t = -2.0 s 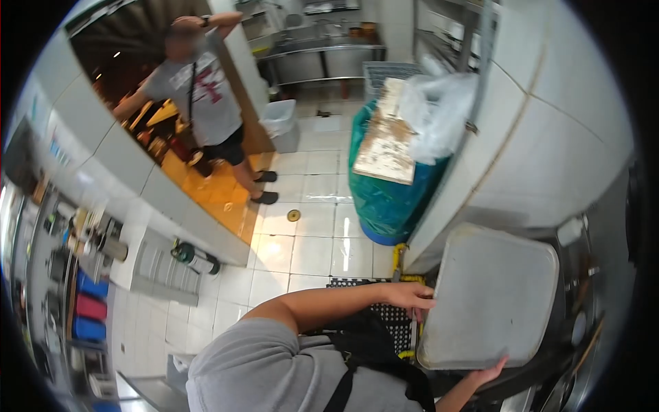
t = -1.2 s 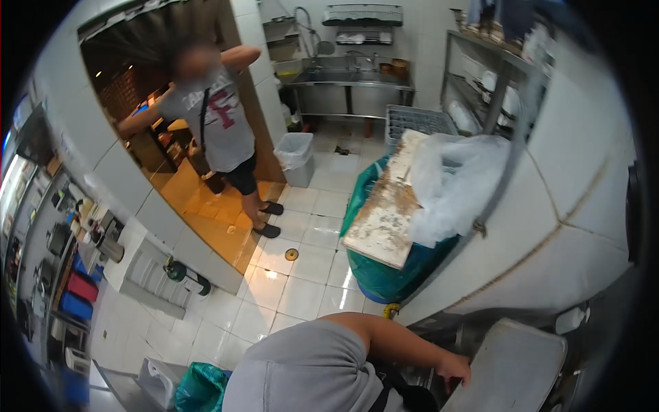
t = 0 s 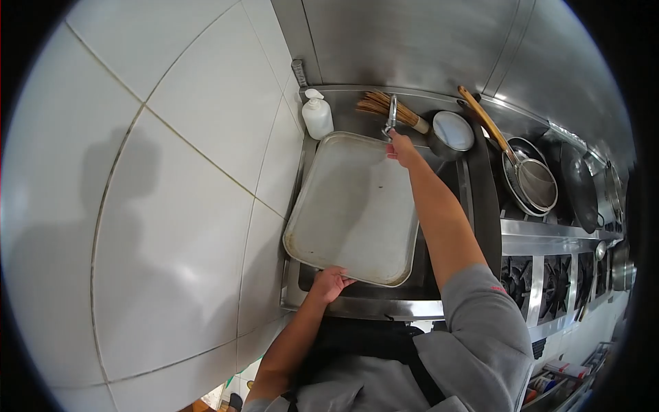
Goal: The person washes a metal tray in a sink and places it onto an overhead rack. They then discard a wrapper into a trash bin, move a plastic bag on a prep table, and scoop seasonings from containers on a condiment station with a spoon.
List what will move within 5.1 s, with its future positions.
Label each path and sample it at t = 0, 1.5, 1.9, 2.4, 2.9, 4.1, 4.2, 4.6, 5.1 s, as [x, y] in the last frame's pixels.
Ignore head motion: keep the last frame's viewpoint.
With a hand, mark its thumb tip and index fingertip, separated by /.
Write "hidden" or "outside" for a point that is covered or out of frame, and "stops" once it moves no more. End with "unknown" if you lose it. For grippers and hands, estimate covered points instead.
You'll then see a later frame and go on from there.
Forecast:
rectangular metal tray: [355, 208] [366, 199] [368, 200] [367, 195] [367, 201] [349, 207] [346, 206] [361, 216] [399, 196]
blue sponge: [453, 131] [381, 177] [333, 175] [319, 216] [346, 228] [443, 124] [444, 125] [451, 130] [451, 130]
left hand: [343, 268]/[348, 259] [366, 263]/[365, 253] [366, 262]/[366, 256] [363, 257]/[364, 252] [361, 254]/[363, 250] [340, 274]/[330, 261] [340, 274]/[330, 261] [349, 278]/[351, 268] [354, 245]/[358, 242]
right hand: [389, 128]/[388, 137] [379, 183]/[375, 168] [334, 184]/[334, 167] [327, 221]/[320, 204] [357, 233]/[345, 226] [447, 134]/[449, 118] [435, 137]/[436, 120] [403, 166]/[407, 146] [472, 153]/[470, 150]

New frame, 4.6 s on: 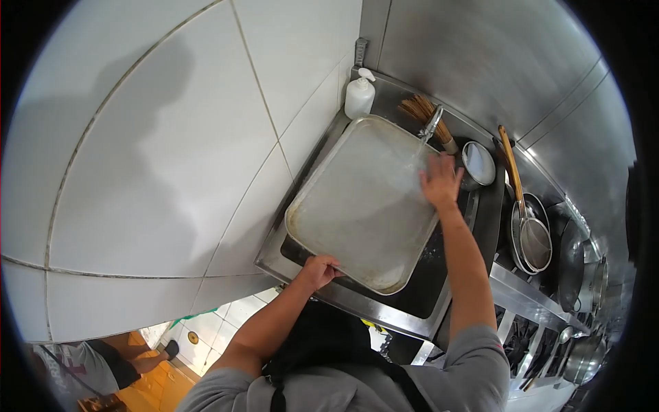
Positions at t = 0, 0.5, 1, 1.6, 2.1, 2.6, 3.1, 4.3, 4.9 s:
rectangular metal tray: [369, 204] [411, 199] [442, 219] [366, 196] [349, 192] [335, 187] [360, 197] outside outside
left hand: [336, 260]/[340, 251] [350, 231]/[353, 229] [366, 228]/[363, 234] [300, 187]/[291, 193] [277, 222]/[269, 233] [263, 229]/[259, 237] [286, 278]/[278, 269] outside outside
right hand: [425, 174]/[435, 156] [493, 186]/[492, 184] [504, 271]/[509, 268] [419, 250]/[408, 247] [400, 179]/[398, 179] [413, 155]/[421, 141] [391, 206]/[376, 211] [294, 348]/[290, 337] [341, 375]/[344, 372]

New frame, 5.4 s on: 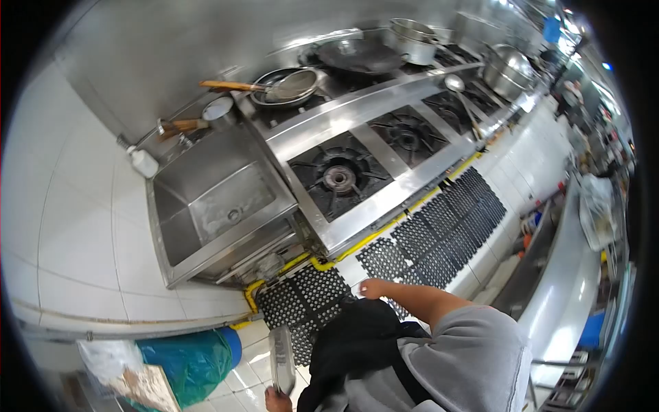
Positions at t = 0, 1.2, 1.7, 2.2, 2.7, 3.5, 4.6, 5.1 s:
rectangular metal tray: [281, 360] [489, 223] [519, 186] [552, 184] [547, 153] [572, 142] hidden hidden
left hand: [282, 392]/[273, 388] [432, 207]/[433, 207] [478, 154]/[479, 157] [523, 137]/[525, 148] [520, 118]/[524, 124] [545, 103]/[549, 114] unknown
right hand: [359, 296]/[361, 293] [528, 279]/[513, 273] [548, 230]/[544, 229] [575, 228]/[571, 227] [550, 208]/[546, 213] [598, 175]/[597, 175] unknown

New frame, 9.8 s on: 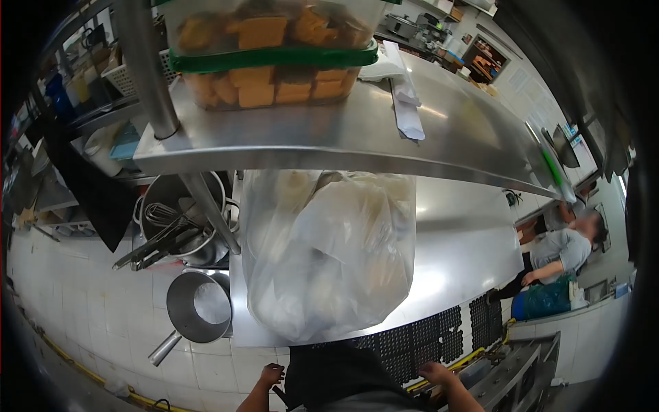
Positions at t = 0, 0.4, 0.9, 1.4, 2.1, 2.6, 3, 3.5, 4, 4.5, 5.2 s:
left hand: [284, 367]/[282, 368] [281, 379]/[280, 374] [288, 364]/[285, 365] [282, 367]/[282, 368] [326, 353]/[323, 353] [299, 370]/[297, 373] [282, 367]/[283, 369] [276, 371]/[276, 372] [321, 369]/[316, 365] [455, 217]/[450, 198] [419, 195]/[416, 191]
right hand: [419, 374]/[422, 371] [419, 400]/[419, 402] [411, 401]/[410, 403] [411, 390]/[411, 391] [429, 375]/[428, 375] [459, 287]/[455, 282] [426, 172]/[426, 173] [415, 161]/[413, 155] [425, 158]/[418, 156] unknown

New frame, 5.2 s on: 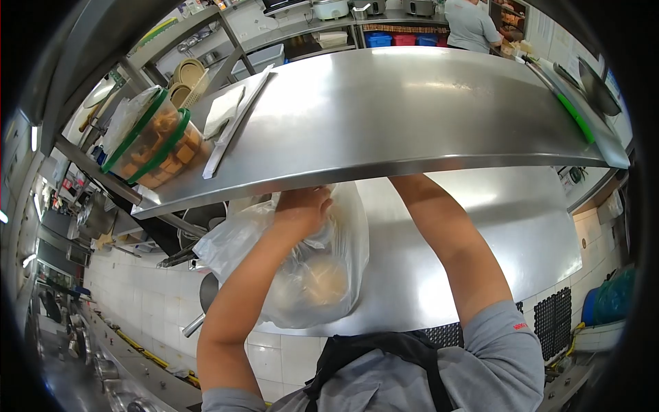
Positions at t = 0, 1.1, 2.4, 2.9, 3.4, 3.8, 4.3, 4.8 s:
translucent plastic bag: [293, 263] [296, 263] [291, 234] stops
small metal bowl with yellow food: hidden [330, 185] [464, 370] [512, 368] [579, 303] [608, 264] [598, 289] [620, 265]
left hand: [328, 201]/[323, 197] [305, 217]/[299, 201] [454, 356]/[451, 351] [507, 360]/[503, 358] [573, 294]/[570, 296] [604, 260]/[601, 257] [596, 285]/[593, 285] [619, 258]/[615, 259]

